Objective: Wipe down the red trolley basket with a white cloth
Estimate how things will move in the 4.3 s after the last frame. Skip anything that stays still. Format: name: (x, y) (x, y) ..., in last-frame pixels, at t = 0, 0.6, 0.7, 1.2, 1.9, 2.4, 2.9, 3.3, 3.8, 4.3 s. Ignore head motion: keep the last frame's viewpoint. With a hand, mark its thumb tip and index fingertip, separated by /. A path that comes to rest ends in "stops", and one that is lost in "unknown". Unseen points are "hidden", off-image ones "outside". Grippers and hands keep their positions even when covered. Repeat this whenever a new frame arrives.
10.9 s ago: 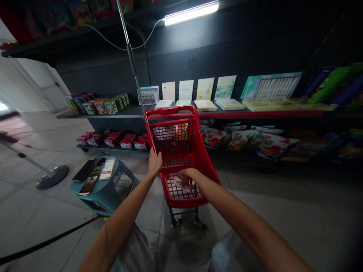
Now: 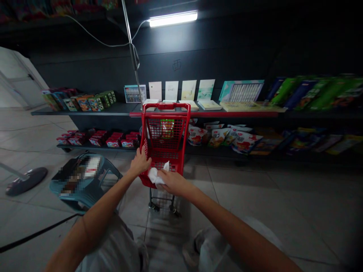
small red shopping trolley: (164, 150) (162, 149) (162, 150) (164, 149) (166, 149) (169, 150) (174, 151) (174, 153) (174, 152) (177, 155)
white cloth: (157, 175) (166, 179) (166, 180) (162, 178) (159, 179) (155, 180) (166, 170) (174, 165) (169, 172) (185, 156)
left hand: (150, 158)/(145, 146) (159, 177)/(157, 179) (159, 178)/(157, 180) (153, 178)/(152, 181) (152, 176)/(150, 178) (146, 170)/(145, 173) (140, 162)/(143, 163) (167, 189)/(167, 172) (162, 184)/(158, 181) (157, 179)/(151, 179)
right hand: (161, 184)/(158, 177) (168, 185)/(164, 180) (168, 185)/(163, 180) (163, 186)/(159, 179) (160, 187)/(157, 178) (156, 190)/(156, 183) (169, 174)/(168, 169) (175, 169)/(173, 166) (172, 174)/(168, 170) (184, 159)/(184, 159)

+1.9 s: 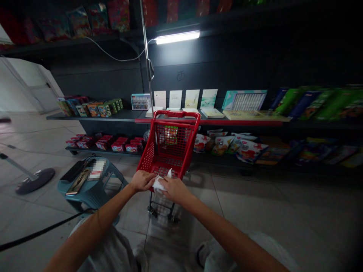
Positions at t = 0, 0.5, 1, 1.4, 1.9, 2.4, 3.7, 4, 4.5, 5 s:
small red shopping trolley: (168, 154) (172, 155) (176, 156) (176, 158) (176, 157) (179, 160) (196, 164) stops
white cloth: (161, 183) (156, 183) (168, 175) (175, 170) (170, 177) (186, 161) (164, 182) (170, 178) (170, 176) (178, 171)
left hand: (154, 180)/(152, 181) (149, 174)/(148, 177) (143, 166)/(146, 167) (168, 193)/(168, 176) (163, 188)/(160, 185) (159, 183)/(153, 183) (163, 183)/(161, 170) (164, 183)/(159, 179) (164, 183)/(159, 179) (161, 181)/(158, 177)
right hand: (161, 190)/(159, 182) (158, 193)/(158, 186) (171, 178)/(170, 174) (177, 174)/(175, 170) (173, 179)/(170, 175) (186, 165)/(186, 164) (158, 178)/(159, 181) (164, 174)/(169, 178) (165, 174)/(174, 169) unknown

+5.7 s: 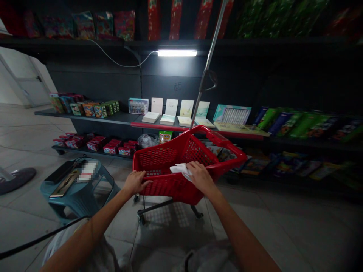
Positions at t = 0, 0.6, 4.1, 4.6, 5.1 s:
small red shopping trolley: (179, 168) (177, 164) stops
white cloth: (181, 170) (200, 155) (181, 173) (165, 181) (148, 189)
left hand: (151, 180)/(145, 178) (153, 177)/(148, 176) (145, 175)/(148, 175) (149, 172)/(149, 172) (148, 171)/(148, 172)
right hand: (188, 172)/(185, 168) (202, 164)/(204, 155) (182, 181)/(182, 172) unknown

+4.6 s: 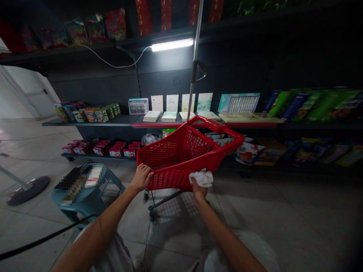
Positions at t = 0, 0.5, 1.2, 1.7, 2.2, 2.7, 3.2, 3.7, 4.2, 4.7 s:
small red shopping trolley: (181, 159) (181, 160) (180, 159) (180, 160) (180, 159) (180, 159) (177, 159) (177, 159) (173, 158) (171, 158)
white cloth: (170, 182) (154, 191) hidden hidden (201, 172) (204, 150) (203, 151) (214, 145) (206, 146) (201, 148)
left hand: (152, 173)/(154, 174) (152, 172)/(152, 173) (153, 174)/(153, 176) (155, 175)/(155, 177) (153, 174)/(151, 180) (152, 173)/(150, 179) (148, 171)/(146, 176) (145, 170)/(146, 172) (145, 168)/(149, 161) (152, 164)/(151, 160)

